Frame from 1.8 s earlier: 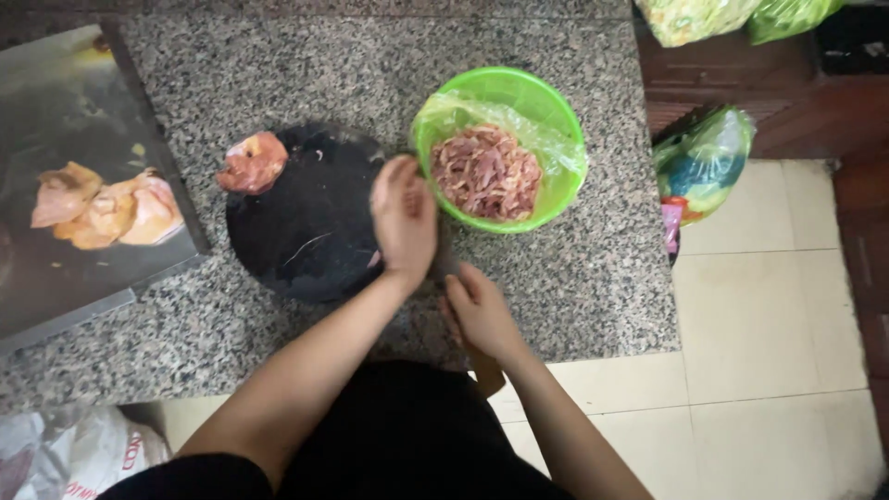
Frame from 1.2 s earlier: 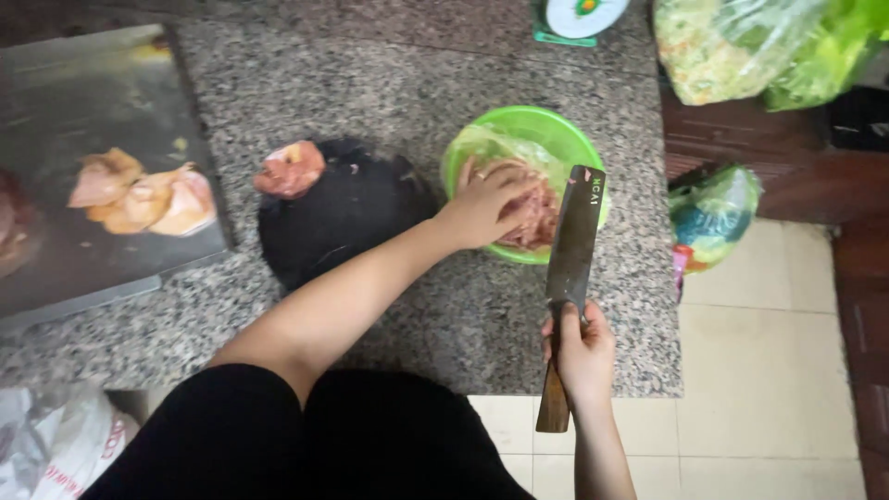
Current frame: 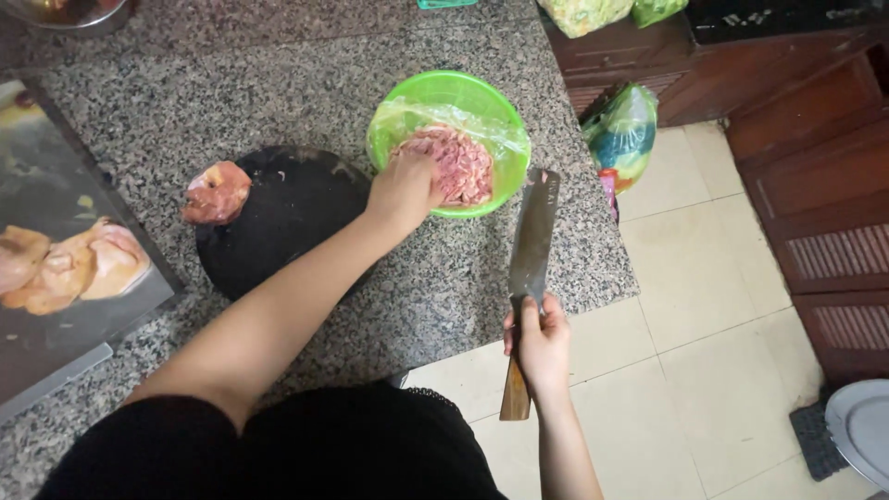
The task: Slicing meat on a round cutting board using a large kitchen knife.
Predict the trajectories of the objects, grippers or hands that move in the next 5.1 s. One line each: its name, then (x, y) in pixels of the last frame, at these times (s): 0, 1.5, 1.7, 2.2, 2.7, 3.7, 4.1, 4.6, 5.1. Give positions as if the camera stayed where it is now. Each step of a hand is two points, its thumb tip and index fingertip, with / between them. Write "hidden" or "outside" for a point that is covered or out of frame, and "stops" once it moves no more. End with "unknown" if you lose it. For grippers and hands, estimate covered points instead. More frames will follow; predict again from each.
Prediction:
large kitchen knife with wooden handle: (529, 271) (338, 276) (314, 275) (298, 276) (316, 282) (299, 291) (316, 292) (341, 282) (343, 292)
chunk of meat with skin: (217, 193) (211, 258) (224, 252) (232, 244) (217, 249) (143, 226) (79, 254) (55, 250) (55, 250)
lean pink piece of meat: hidden hidden hidden hidden hidden (241, 251) (241, 251) (255, 253) (255, 237)
left hand: (435, 189)/(431, 185) (252, 257)/(258, 248) (271, 276)/(269, 252) (279, 277)/(266, 247) (216, 248)/(217, 232) (89, 223)/(95, 223) (70, 263)/(74, 250) (260, 261)/(269, 240) (262, 240)/(269, 229)
right hand: (533, 297)/(522, 293) (337, 320)/(345, 295) (326, 323)/(324, 291) (315, 325)/(310, 295) (326, 328)/(326, 303) (315, 331)/(313, 309) (323, 325)/(320, 304) (344, 315)/(344, 293) (347, 322)/(345, 305)

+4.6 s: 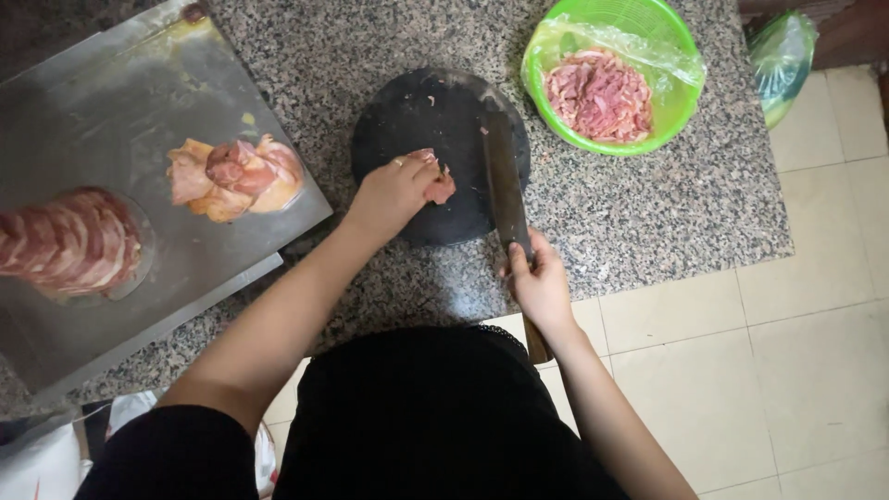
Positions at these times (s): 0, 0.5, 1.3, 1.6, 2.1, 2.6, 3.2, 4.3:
large kitchen knife with wooden handle: (511, 215) (512, 226) (480, 212) (470, 218) (482, 226) (438, 190) (451, 198) (429, 167)
lean pink piece of meat: (432, 181) (440, 164) (415, 173) (424, 176) (413, 178) (420, 185) stops
left hand: (429, 190)/(440, 169) (441, 168)/(444, 157) (415, 171)/(408, 158) (431, 179)/(430, 167) (416, 172)/(416, 172) (417, 168)/(414, 172) (426, 167)/(416, 175) (425, 168)/(412, 176)
right hand: (515, 247)/(512, 226) (516, 255)/(511, 238) (489, 256)/(487, 232) (484, 256)/(481, 239) (497, 264)/(493, 253) (468, 249)/(463, 207) (487, 260)/(472, 224) (457, 217)/(446, 188)

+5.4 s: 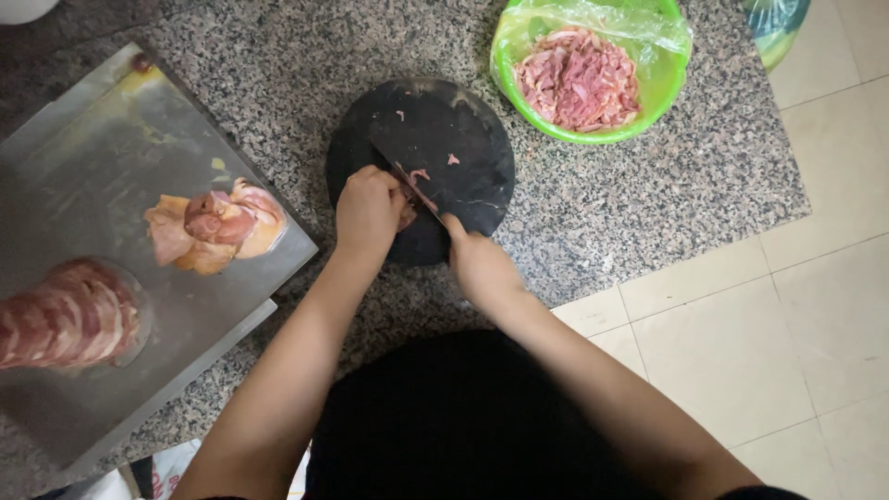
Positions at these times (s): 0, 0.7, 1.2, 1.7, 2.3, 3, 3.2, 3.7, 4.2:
large kitchen knife with wooden handle: (422, 197) (415, 191) (394, 175) (435, 223) (435, 215) (442, 229) (436, 225) (414, 200) (414, 204)
small pile of thin meat strips: hidden hidden (420, 193) (420, 193) (436, 205) (445, 176) stops
right hand: (462, 250)/(448, 220) (463, 247)/(444, 218) (431, 222)/(417, 197) (477, 268)/(460, 239) (474, 264)/(463, 238) (481, 287)/(469, 252) (473, 275)/(462, 246) (457, 248)/(444, 223) (453, 247)/(441, 223)

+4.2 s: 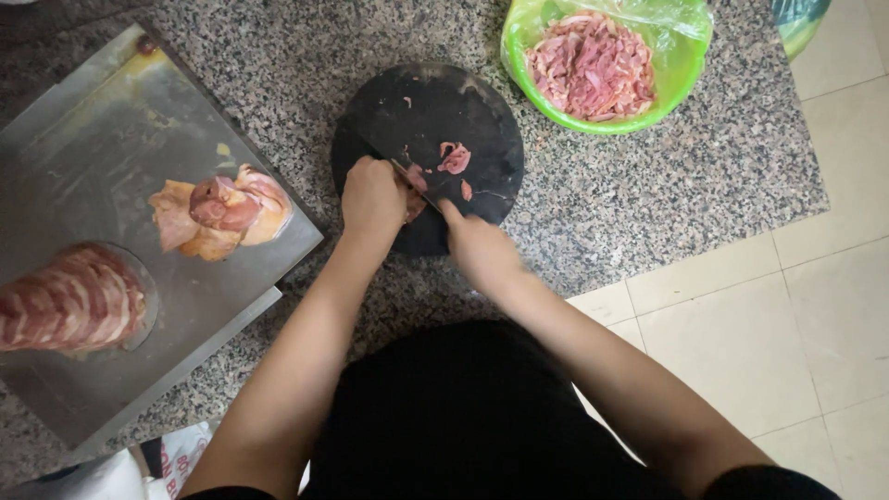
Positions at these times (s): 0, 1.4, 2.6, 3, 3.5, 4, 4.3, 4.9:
large kitchen knife with wooden handle: (418, 190) (437, 210) (399, 182) (441, 189) (425, 203) (435, 199) (436, 220) (403, 183)
left hand: (401, 181)/(395, 189) (401, 185)/(394, 191) (400, 186)/(398, 194) (392, 182)/(394, 185) (402, 178)/(392, 186) (400, 195)/(400, 190) (406, 205)/(394, 195) (405, 207)/(389, 197)
right hand: (457, 235)/(446, 210) (483, 258)/(467, 229) (444, 225)/(430, 206) (479, 235)/(469, 211) (465, 249)/(453, 222) (472, 242)/(469, 225) (477, 261)/(470, 247) (446, 224)/(433, 208)

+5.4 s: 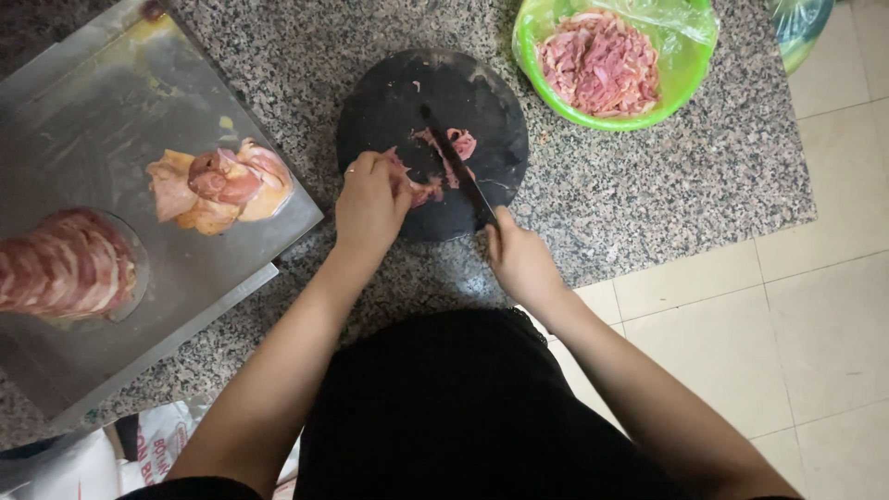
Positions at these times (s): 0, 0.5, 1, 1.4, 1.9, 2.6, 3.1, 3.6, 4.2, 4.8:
large kitchen knife with wooden handle: (465, 181) (443, 215) (391, 167) (453, 204) (453, 203) (454, 205) (460, 183) (461, 184) (451, 186) (451, 212)
left hand: (403, 189)/(394, 181) (410, 204)/(391, 185) (406, 206)/(388, 182) (413, 202)/(391, 179) (413, 195)/(413, 194) (407, 194)/(404, 193) (409, 196)/(388, 184) (379, 173)/(387, 153) (405, 191)/(415, 178) (414, 190)/(408, 180)
right hand: (491, 233)/(494, 226) (485, 262)/(475, 244) (434, 210)/(418, 191) (486, 243)/(485, 230) (487, 247)/(477, 229) (480, 247)/(477, 236) (484, 234)/(485, 229) (486, 234)/(489, 228) (472, 232)/(475, 220) (498, 260)/(483, 245)

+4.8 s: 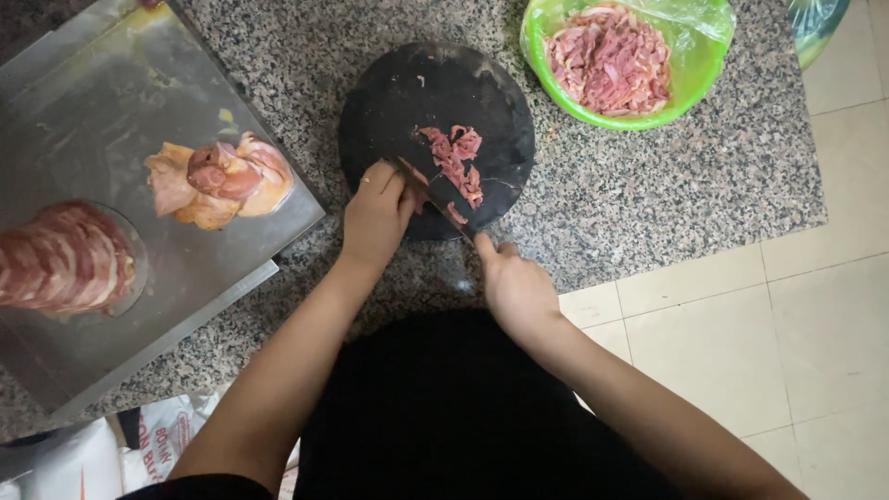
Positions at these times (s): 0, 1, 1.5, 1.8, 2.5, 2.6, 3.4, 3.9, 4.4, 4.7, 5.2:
large kitchen knife with wooden handle: (451, 214) (411, 173) (414, 179) (434, 207) (416, 188) (408, 178) (451, 187) (442, 217) (412, 176) (438, 212) (442, 220)
left hand: (413, 191)/(408, 181) (413, 196)/(406, 189) (413, 196)/(409, 187) (414, 203)/(405, 190) (413, 197)/(405, 195) (411, 196)/(405, 192) (413, 198)/(410, 197) (414, 200)/(410, 185) (413, 201)/(409, 197) stops
right hand: (497, 263)/(483, 248) (455, 216)/(439, 200) (458, 226)/(444, 210) (479, 258)/(469, 243) (455, 228)/(448, 218) (448, 220)/(440, 211) (471, 227)/(473, 215) (485, 269)/(479, 253) (457, 222)/(446, 205) (479, 261)/(470, 238) (484, 265)/(472, 245)

